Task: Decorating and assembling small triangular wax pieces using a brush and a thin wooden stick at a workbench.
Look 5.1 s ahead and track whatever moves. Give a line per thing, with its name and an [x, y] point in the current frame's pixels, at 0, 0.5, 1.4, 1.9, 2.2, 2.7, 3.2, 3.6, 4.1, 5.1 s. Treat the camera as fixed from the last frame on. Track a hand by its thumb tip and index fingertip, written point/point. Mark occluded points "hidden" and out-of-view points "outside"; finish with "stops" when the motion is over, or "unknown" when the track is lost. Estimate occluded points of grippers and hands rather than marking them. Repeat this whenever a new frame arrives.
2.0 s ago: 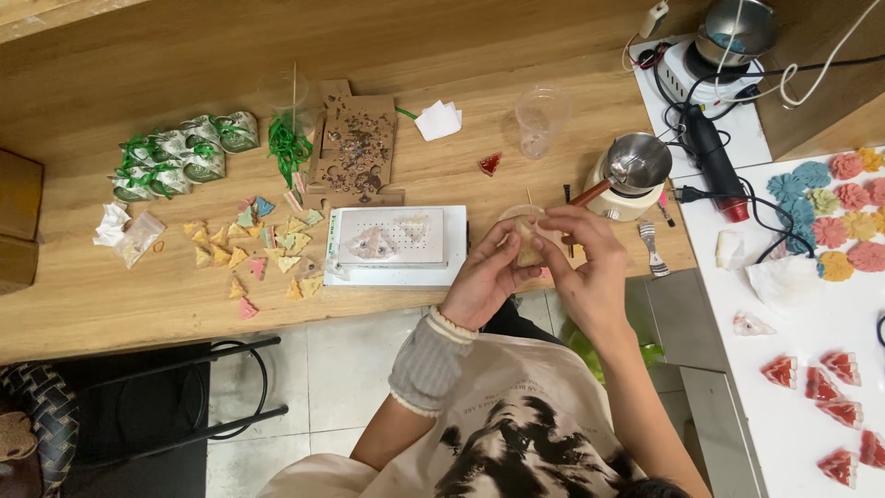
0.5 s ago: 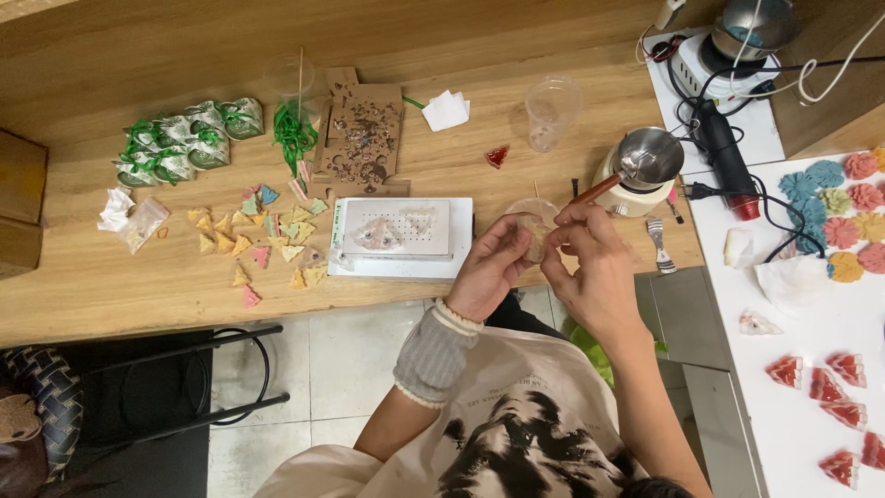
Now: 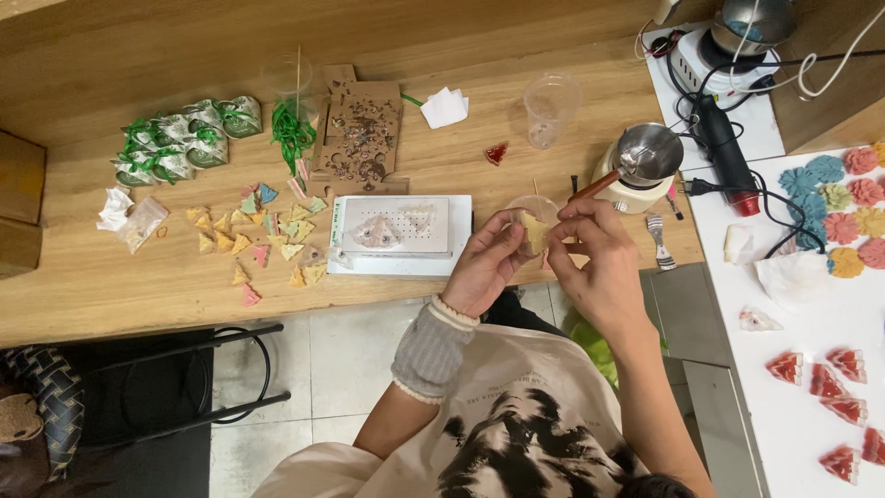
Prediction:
yellow triangular wax piece: [534, 231] [547, 216] [554, 230] [550, 223] [540, 226] [550, 223] [543, 229] [518, 230] [522, 224] [531, 219]
clear silicone mold: [527, 234] [525, 230] [368, 213] [375, 206] stops
small metal fork: [660, 242] [660, 242] [660, 242] [660, 242] [660, 242] [660, 242] [660, 242] [660, 242] [667, 246] [577, 207]
left hand: [515, 228]/[529, 219] [512, 222]/[519, 214] [370, 219]/[373, 196] [436, 201]/[442, 198] [511, 203]/[552, 226] [519, 210]/[549, 214] [523, 217]/[546, 219] [500, 226]/[523, 219] [506, 230]/[522, 211] [525, 235]/[534, 206]
right hand: [553, 242]/[555, 233] [566, 214]/[561, 216] [575, 235]/[570, 234] [567, 225]/[567, 224] [560, 226]/[560, 219] [569, 231]/[570, 223] [562, 236]/[564, 229] [678, 243]/[687, 262] [668, 262]/[668, 275] [595, 204]/[596, 202]

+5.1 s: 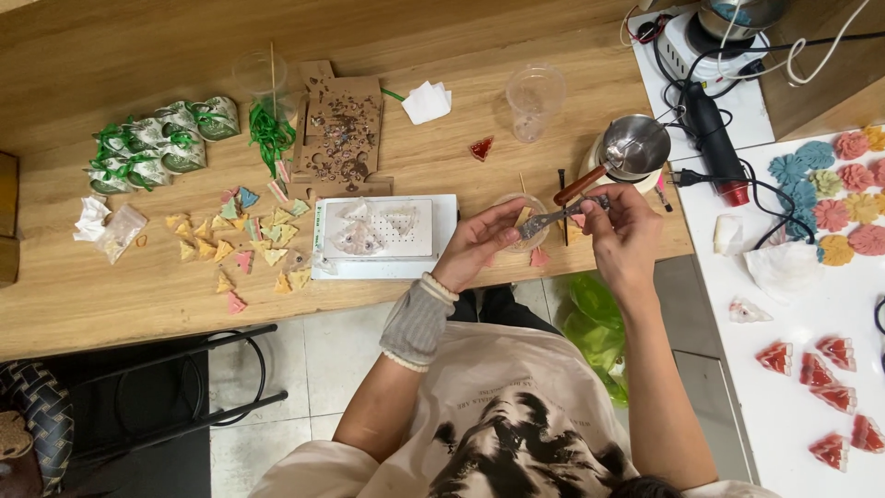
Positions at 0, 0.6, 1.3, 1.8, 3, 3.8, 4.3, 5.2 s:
small metal fork: [560, 214] [566, 213] [580, 209] [566, 210] [566, 206] [561, 212] stops
left hand: [517, 235]/[526, 203] [521, 240]/[524, 203] [509, 229]/[515, 203] [513, 232]/[523, 216] [507, 222]/[520, 216] [499, 212]/[513, 208] [498, 212]/[513, 208] [506, 226]/[518, 202]
right hand: [587, 201]/[588, 198] [592, 200]/[593, 198] [607, 202]/[606, 200] [588, 201]/[590, 198] stops

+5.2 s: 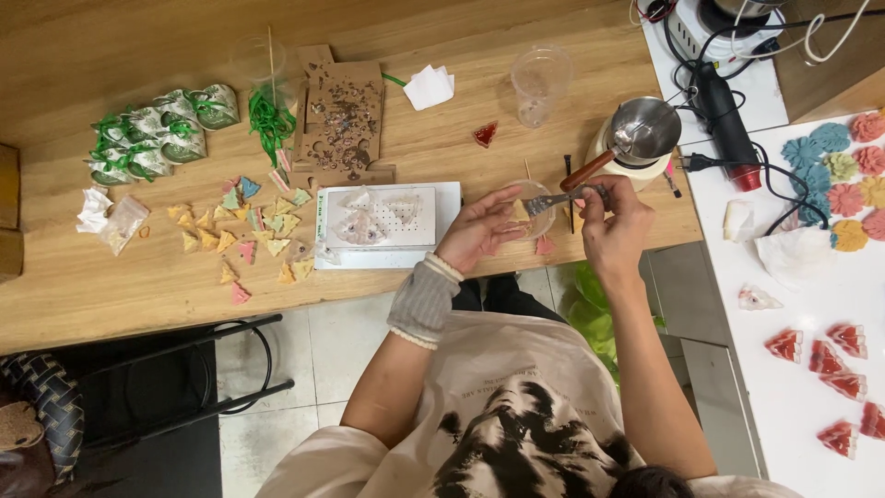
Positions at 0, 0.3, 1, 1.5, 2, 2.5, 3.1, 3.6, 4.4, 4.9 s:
left hand: [506, 214]/[518, 190] [514, 209]/[520, 191] [518, 202]/[520, 195] [523, 197]/[524, 188] [523, 198]/[527, 189] [524, 202]/[528, 193] stops

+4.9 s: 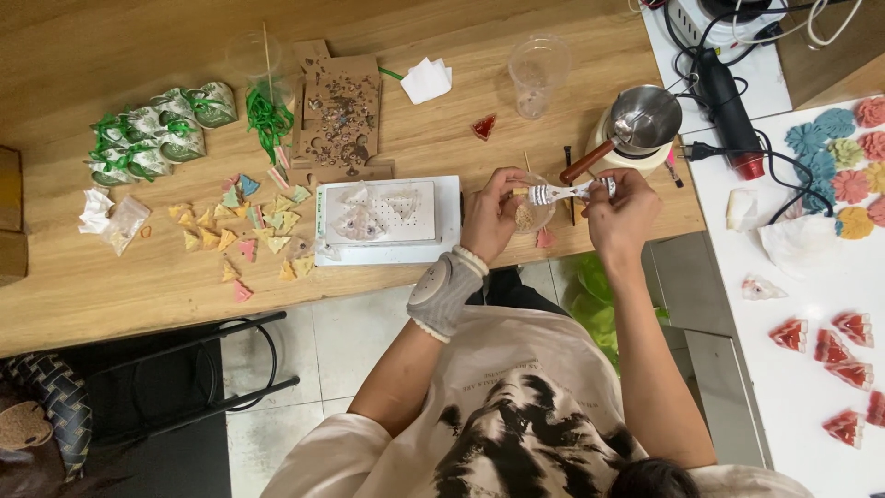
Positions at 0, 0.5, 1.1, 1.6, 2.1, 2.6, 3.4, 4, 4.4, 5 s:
yellow triangular wax piece: [520, 191] [520, 193] [515, 189] [519, 191] [498, 205] [502, 213] [501, 211] [514, 205] stops
small metal fork: [571, 191] [581, 194] [577, 185] [663, 193] [664, 236] stops
thin black brush: [570, 185] [570, 185] [570, 185] [570, 185] [570, 185] [574, 186] [606, 216] [629, 238] [576, 208] [564, 197]
left hand: [519, 199]/[523, 174] [518, 200]/[518, 177] [515, 195]/[513, 171] [523, 210]/[524, 177] [494, 216]/[499, 191] [496, 225]/[497, 189] [498, 228]/[501, 191] [517, 224]/[518, 186] [525, 217]/[520, 182] [515, 219]/[514, 180]
right hand: [601, 182]/[600, 179] [607, 184]/[605, 182] [603, 181]/[603, 178] [675, 208]/[670, 200] [678, 226]/[691, 227] [570, 218]/[588, 225] [617, 222]/[622, 221] [644, 219]/[642, 217] [606, 194]/[599, 191] [603, 182]/[595, 183]

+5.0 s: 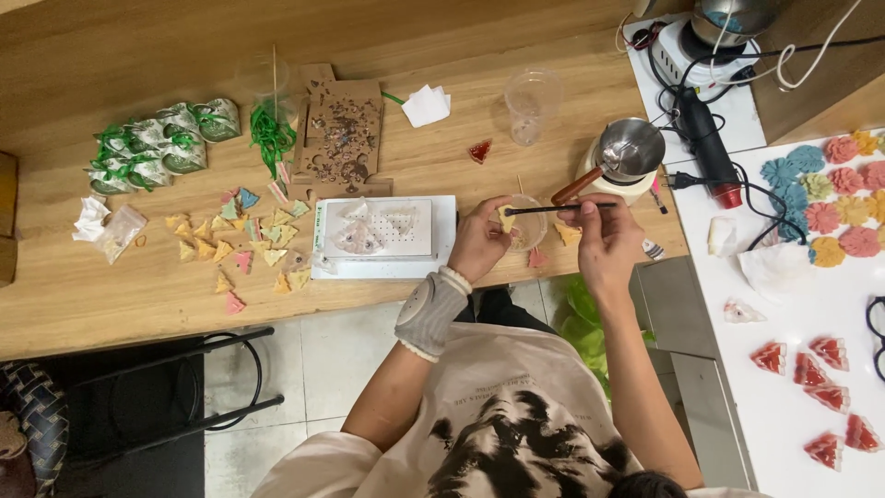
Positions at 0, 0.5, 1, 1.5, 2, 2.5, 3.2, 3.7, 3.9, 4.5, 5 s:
thin black brush: [560, 208] [565, 208] [571, 206] [561, 206] [582, 201] [559, 217] [541, 213] [564, 209] [562, 214] [587, 214] [595, 212]
left hand: [511, 235]/[510, 198] [518, 242]/[510, 194] [519, 240]/[516, 197] [514, 239]/[513, 192] [513, 239]/[515, 198] [512, 234]/[509, 196] [514, 235]/[501, 181] [510, 238]/[501, 185] [515, 235]/[507, 186] [505, 225]/[503, 189] [499, 210]/[499, 185]
right hand: [594, 201]/[586, 202] [594, 202]/[588, 201] [590, 203]/[585, 200] [587, 198]/[580, 196] [609, 195]/[603, 194] [579, 209]/[574, 210] [562, 207]/[558, 204] [566, 210]/[562, 204] [592, 207]/[584, 206] [616, 208]/[609, 204] [609, 207]/[604, 206]

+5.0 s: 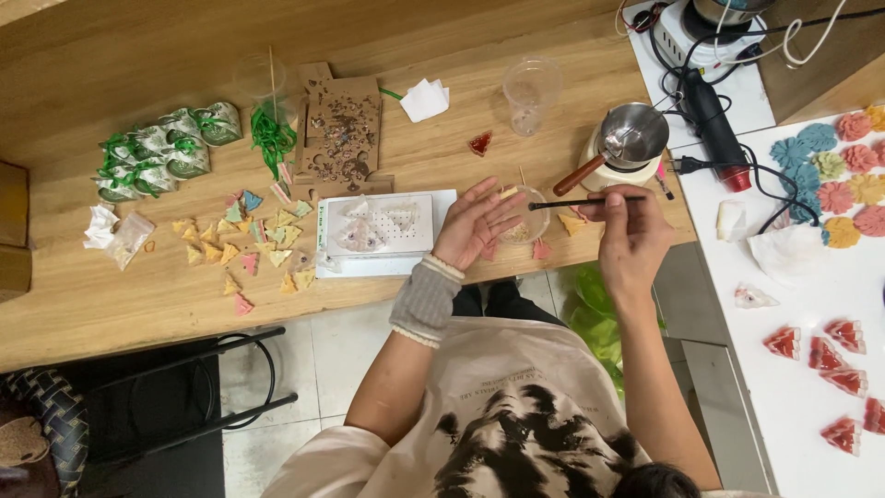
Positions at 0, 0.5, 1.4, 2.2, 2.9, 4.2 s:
thin black brush: [586, 202] [554, 203] [583, 200] [590, 201] [566, 210] [587, 201]
left hand: [496, 204]/[496, 178] [488, 188]/[518, 181] [527, 230]/[521, 172] [529, 235]/[520, 169] [528, 232]/[524, 190] [514, 223]/[525, 185]
right hand: [606, 196]/[601, 195] [558, 196]/[560, 190] [588, 195]/[582, 193] [591, 195]/[584, 194] [569, 203]/[567, 200] [586, 199]/[581, 197]

